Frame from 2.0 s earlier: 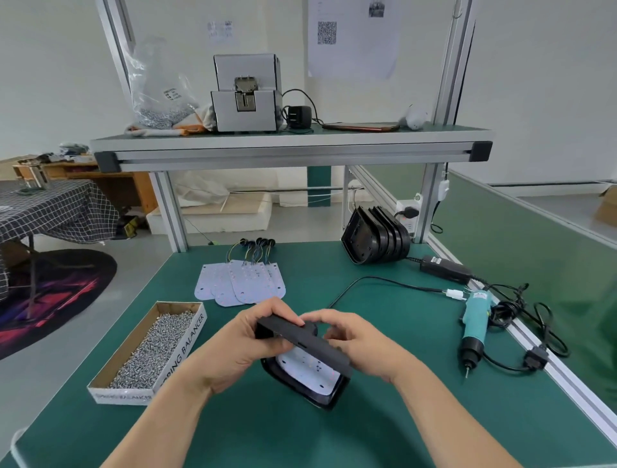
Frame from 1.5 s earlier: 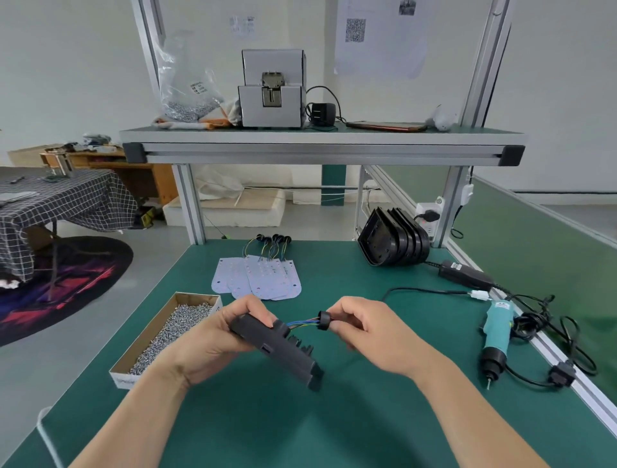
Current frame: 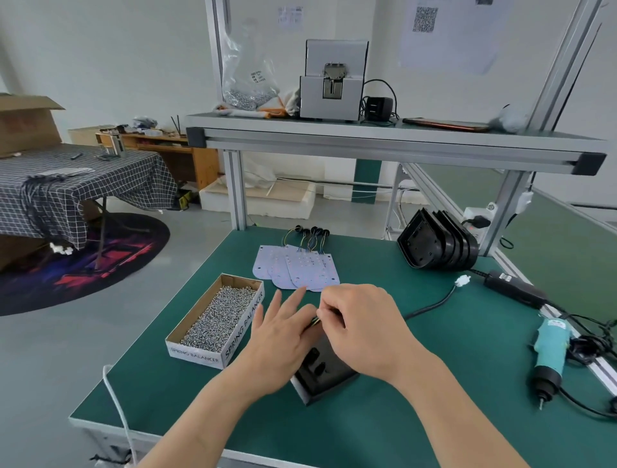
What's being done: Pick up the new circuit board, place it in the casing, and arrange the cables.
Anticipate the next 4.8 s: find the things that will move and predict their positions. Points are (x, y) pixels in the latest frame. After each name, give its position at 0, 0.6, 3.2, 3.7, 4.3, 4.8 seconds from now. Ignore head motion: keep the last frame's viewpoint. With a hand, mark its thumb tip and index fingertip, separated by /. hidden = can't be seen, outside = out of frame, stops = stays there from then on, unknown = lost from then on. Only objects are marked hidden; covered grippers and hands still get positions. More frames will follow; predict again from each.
black casing with white circuit board and cable: (321, 371) (332, 358) (305, 326) (317, 338) (352, 348) (395, 338)
right hand: (322, 306)/(334, 323) (340, 285)/(352, 302) (357, 310)/(343, 295) (357, 319)/(354, 320) (415, 281)/(387, 297) (400, 344)/(385, 298)

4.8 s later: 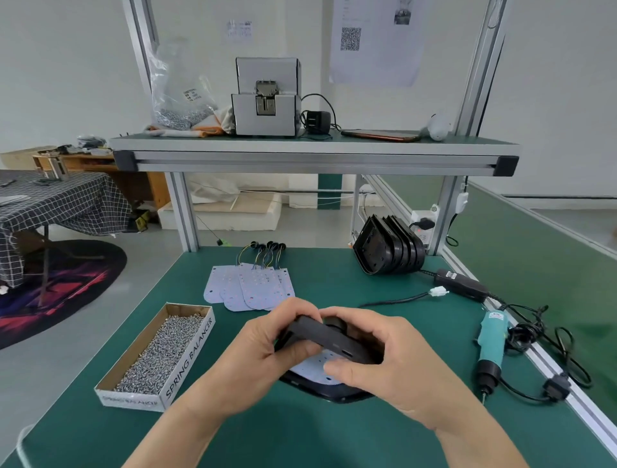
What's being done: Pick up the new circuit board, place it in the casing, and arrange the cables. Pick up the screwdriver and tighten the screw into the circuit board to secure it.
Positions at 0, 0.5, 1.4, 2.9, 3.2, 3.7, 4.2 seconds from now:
black casing with white circuit board and cable: (326, 361) (325, 367) (317, 372) (319, 369) (319, 369) (319, 368) (315, 363)
left hand: (320, 340)/(323, 328) (323, 345)/(322, 334) (306, 336)/(304, 344) (171, 345)/(167, 350) (164, 332)/(165, 342) (327, 346)/(334, 344) (329, 351)/(334, 349)
right hand: (330, 367)/(316, 319) (336, 356)/(312, 327) (344, 373)/(344, 330) (345, 372)/(334, 352) (345, 371)/(334, 351) (344, 368)/(336, 356) (342, 365)/(347, 336)

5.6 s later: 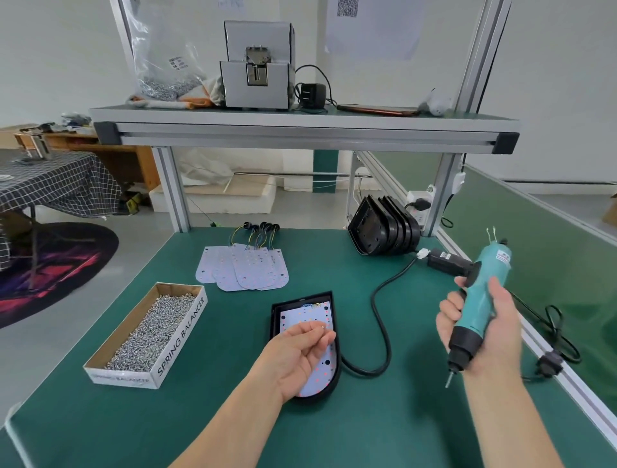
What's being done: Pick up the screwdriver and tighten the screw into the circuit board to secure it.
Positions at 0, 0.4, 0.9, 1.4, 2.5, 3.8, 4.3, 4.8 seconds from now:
teal electric screwdriver: (479, 305) (405, 283) (399, 266) (392, 266) (393, 274) (374, 254) (369, 253) (365, 255)
right hand: (483, 276)/(454, 280) (388, 262)/(386, 257) (379, 242)/(386, 253) (371, 243)/(378, 255) (377, 251)/(384, 263) (354, 239)/(359, 256) (346, 241)/(355, 260) (343, 241)/(350, 259)

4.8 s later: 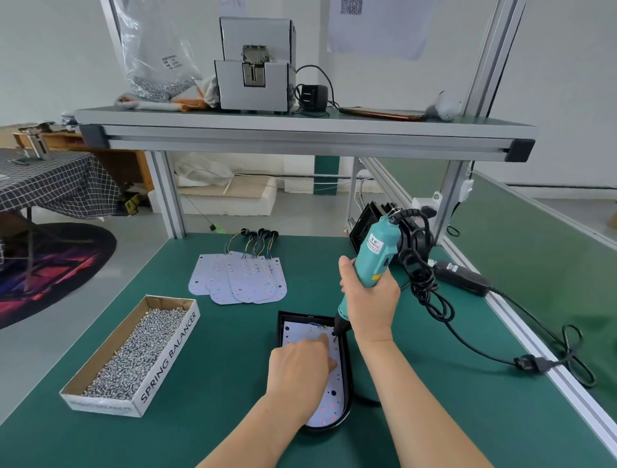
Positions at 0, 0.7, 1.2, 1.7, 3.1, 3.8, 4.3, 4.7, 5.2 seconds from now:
black casing with white circuit board and cable: (314, 369) (302, 366) (300, 370) (300, 370) (301, 369) (314, 367) (313, 367) (311, 368) (312, 380)
teal electric screwdriver: (368, 271) (432, 320) (429, 329) (434, 333) (416, 308) (371, 320) (364, 316) (366, 318) (357, 339)
left hand: (330, 348)/(322, 348) (290, 357)/(306, 347) (300, 363)/(304, 361) (309, 378)/(312, 369) (286, 353)/(243, 370) (302, 362)/(282, 363) (305, 362)/(285, 364) (308, 364)/(289, 365) (316, 373)/(293, 371)
right hand: (345, 256)/(352, 274) (425, 286)/(425, 299) (430, 294)/(426, 308) (433, 298)/(428, 314) (400, 278)/(399, 295) (345, 296)/(350, 311) (337, 296)/(345, 313) (339, 303)/(345, 325) (324, 324)/(327, 332)

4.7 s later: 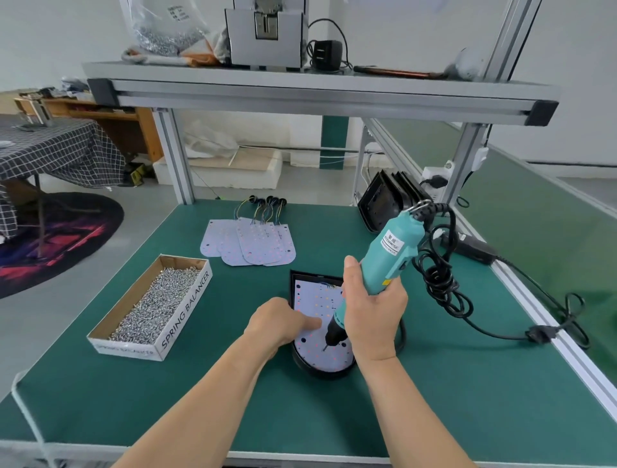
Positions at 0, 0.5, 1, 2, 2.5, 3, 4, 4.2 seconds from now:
black casing with white circuit board and cable: (321, 322) (323, 330) (314, 330) (314, 330) (314, 330) (314, 330) (315, 329) (332, 331)
teal electric screwdriver: (377, 273) (370, 290) (436, 281) (424, 288) (421, 288) (428, 289) (431, 253) (401, 231)
left hand: (317, 321)/(299, 321) (325, 327)/(303, 327) (244, 319)/(261, 309) (299, 323)/(300, 318) (300, 322)/(296, 323) (306, 323)/(309, 323) (309, 318)/(273, 315) (320, 320)/(303, 320)
right hand: (352, 258)/(355, 281) (338, 274)/(340, 283) (422, 246)/(423, 260) (408, 257)/(406, 269) (400, 262)/(394, 265) (411, 260)/(410, 271) (416, 227)/(412, 243) (383, 212)/(385, 221)

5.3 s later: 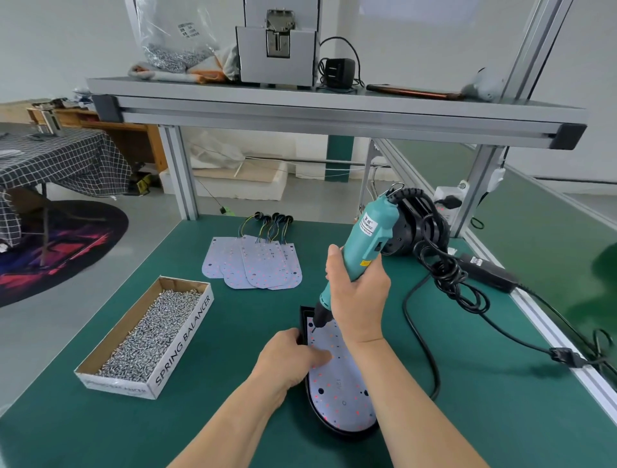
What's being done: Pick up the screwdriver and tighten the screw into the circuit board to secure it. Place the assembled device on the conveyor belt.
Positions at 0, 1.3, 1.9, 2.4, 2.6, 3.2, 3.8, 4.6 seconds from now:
black casing with white circuit board and cable: (339, 371) (328, 347) (328, 345) (326, 344) (325, 349) (352, 351) hidden hidden
teal electric screwdriver: (358, 256) (513, 333) (492, 335) stops
left hand: (330, 356)/(321, 348) (316, 345)/(312, 343) (317, 342)/(313, 338) (315, 341)/(311, 339) (308, 335)/(309, 339) (282, 323)/(302, 340) unknown
right hand: (334, 247)/(342, 261) (497, 312)/(525, 316) (395, 292)/(420, 293) (414, 332)/(408, 326) (382, 340)/(373, 344) (372, 362)/(371, 358) unknown

